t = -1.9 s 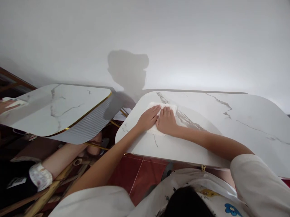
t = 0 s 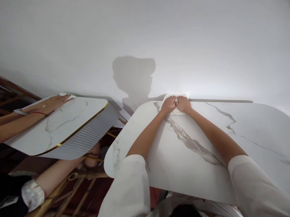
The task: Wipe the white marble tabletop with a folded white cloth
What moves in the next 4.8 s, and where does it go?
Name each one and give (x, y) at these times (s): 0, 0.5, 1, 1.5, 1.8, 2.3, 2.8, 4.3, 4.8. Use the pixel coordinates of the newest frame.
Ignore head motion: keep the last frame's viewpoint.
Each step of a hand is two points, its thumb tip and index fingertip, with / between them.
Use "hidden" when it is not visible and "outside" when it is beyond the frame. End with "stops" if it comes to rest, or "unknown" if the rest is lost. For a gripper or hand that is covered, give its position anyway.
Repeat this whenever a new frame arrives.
folded white cloth: (176, 104) (181, 113) (168, 141) (180, 167) (188, 149) (186, 116) (186, 105) (190, 164) (205, 138)
left hand: (175, 101)/(177, 98) (179, 111)/(182, 105) (167, 139)/(169, 128) (178, 162)/(179, 145) (188, 146)/(187, 133) (184, 115)/(185, 108) (185, 103)/(186, 98) (189, 162)/(191, 145) (205, 137)/(205, 126)
right hand: (177, 101)/(177, 99) (181, 112)/(182, 105) (169, 141)/(170, 129) (183, 166)/(179, 149) (192, 148)/(188, 134) (188, 115)/(185, 109) (188, 103)/(186, 99) (194, 166)/(190, 147) (210, 138)/(204, 126)

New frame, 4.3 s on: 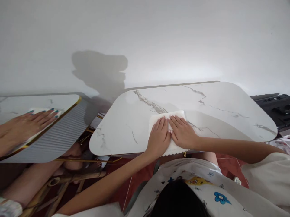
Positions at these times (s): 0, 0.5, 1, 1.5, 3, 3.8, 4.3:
folded white cloth: (169, 131) (182, 113) (171, 93) (180, 88) (201, 125) (186, 88) (197, 89)
left hand: (168, 130)/(169, 118) (181, 112)/(181, 103) (171, 91)/(172, 86) (179, 87)/(181, 83) (202, 123)/(200, 112) (186, 86)/(187, 83) (198, 87)/(197, 83)
right hand: (171, 131)/(168, 119) (184, 111)/(180, 104) (174, 91)/(171, 86) (183, 86)/(180, 83) (205, 123)/(200, 113) (189, 87)/(186, 83) (200, 88)/(197, 83)

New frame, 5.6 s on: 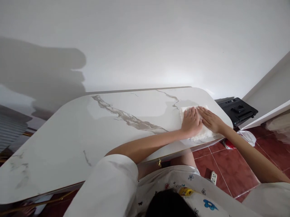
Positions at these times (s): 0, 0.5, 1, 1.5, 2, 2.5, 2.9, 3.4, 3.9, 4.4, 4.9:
folded white cloth: (198, 122) (182, 102) (176, 93) (186, 100) (186, 122) (204, 128) (198, 112) (183, 97) (187, 92) (198, 105) (212, 123)
left hand: (200, 119)/(197, 109) (183, 99)/(181, 94) (178, 90)/(177, 86) (188, 98)/(186, 92) (187, 121)/(186, 111) (206, 127)/(204, 117) (203, 111)/(200, 103) (186, 96)/(185, 91) (189, 91)/(187, 86) (201, 103)/(199, 97) (216, 121)/(212, 111)
right hand: (201, 120)/(196, 110) (184, 99)/(181, 94) (179, 90)/(176, 86) (189, 97)/(187, 93) (189, 119)/(186, 110) (207, 125)/(203, 115) (202, 110)/(198, 103) (186, 95)/(184, 91) (189, 90)/(187, 86) (201, 102)/(198, 97) (215, 119)/(210, 111)

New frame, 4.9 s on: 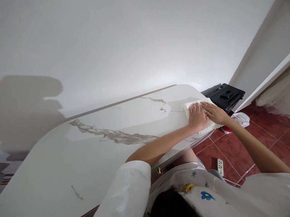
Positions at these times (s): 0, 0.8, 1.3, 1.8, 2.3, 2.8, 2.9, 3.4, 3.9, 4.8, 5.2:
folded white cloth: (203, 116) (193, 94) (182, 90) (161, 95) (112, 113) (61, 136) (56, 139) (19, 193) outside (63, 136) (58, 131)
left hand: (205, 114)/(200, 104) (194, 91)/(191, 86) (183, 87)/(181, 83) (160, 93)/(159, 89) (106, 109)/(111, 106) (52, 131)/(59, 122) (45, 136)/(52, 127) (8, 189)/(16, 170) (23, 216)/(24, 194) (55, 132)/(62, 123) (49, 127)/(58, 121)
right hand: (204, 111)/(198, 104) (194, 90)/(189, 86) (184, 86)/(180, 83) (163, 91)/(159, 89) (111, 109)/(108, 105) (55, 131)/(59, 125) (48, 137)/(53, 129) (6, 195)/(16, 172) outside/(25, 197) (59, 134)/(64, 125) (50, 130)/(59, 122)

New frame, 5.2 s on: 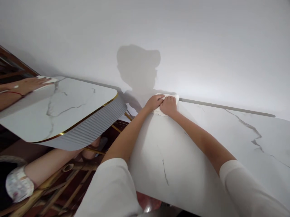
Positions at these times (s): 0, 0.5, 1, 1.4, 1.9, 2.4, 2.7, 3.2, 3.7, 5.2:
folded white cloth: (163, 104) (145, 123) (143, 156) (158, 142) (161, 114) (175, 104) (183, 108) (172, 135) (161, 173) (197, 108)
left hand: (163, 99)/(166, 97) (144, 119)/(149, 112) (141, 151)/(146, 136) (158, 135)/(161, 125) (160, 108)/(163, 104) (174, 100)/(176, 97) (182, 104)/(185, 101) (172, 129)/(176, 122) (161, 166)/(167, 147) (197, 104)/(199, 104)
right hand: (163, 102)/(166, 98) (142, 123)/(149, 112) (140, 158)/(146, 139) (159, 140)/(161, 127) (161, 112)/(164, 105) (176, 103)/(177, 99) (184, 108)/(185, 103) (172, 136)/(177, 123) (163, 180)/(166, 154) (198, 107)/(198, 103)

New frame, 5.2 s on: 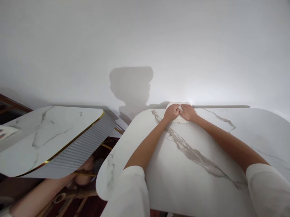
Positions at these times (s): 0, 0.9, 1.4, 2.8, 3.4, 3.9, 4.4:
folded white cloth: (179, 112) (180, 146) (186, 186) (190, 112) (199, 126) (205, 177) (230, 170)
left hand: (178, 109)/(181, 107) (178, 142)/(182, 132) (185, 180)/(186, 160) (190, 110)/(191, 106) (199, 124)/(200, 117) (205, 175)/(205, 155) (231, 165)/(228, 149)
right hand: (180, 111)/(181, 107) (181, 146)/(182, 133) (189, 186)/(186, 162) (192, 111)/(191, 106) (201, 126)/(200, 117) (210, 179)/(206, 157) (237, 172)/(227, 151)

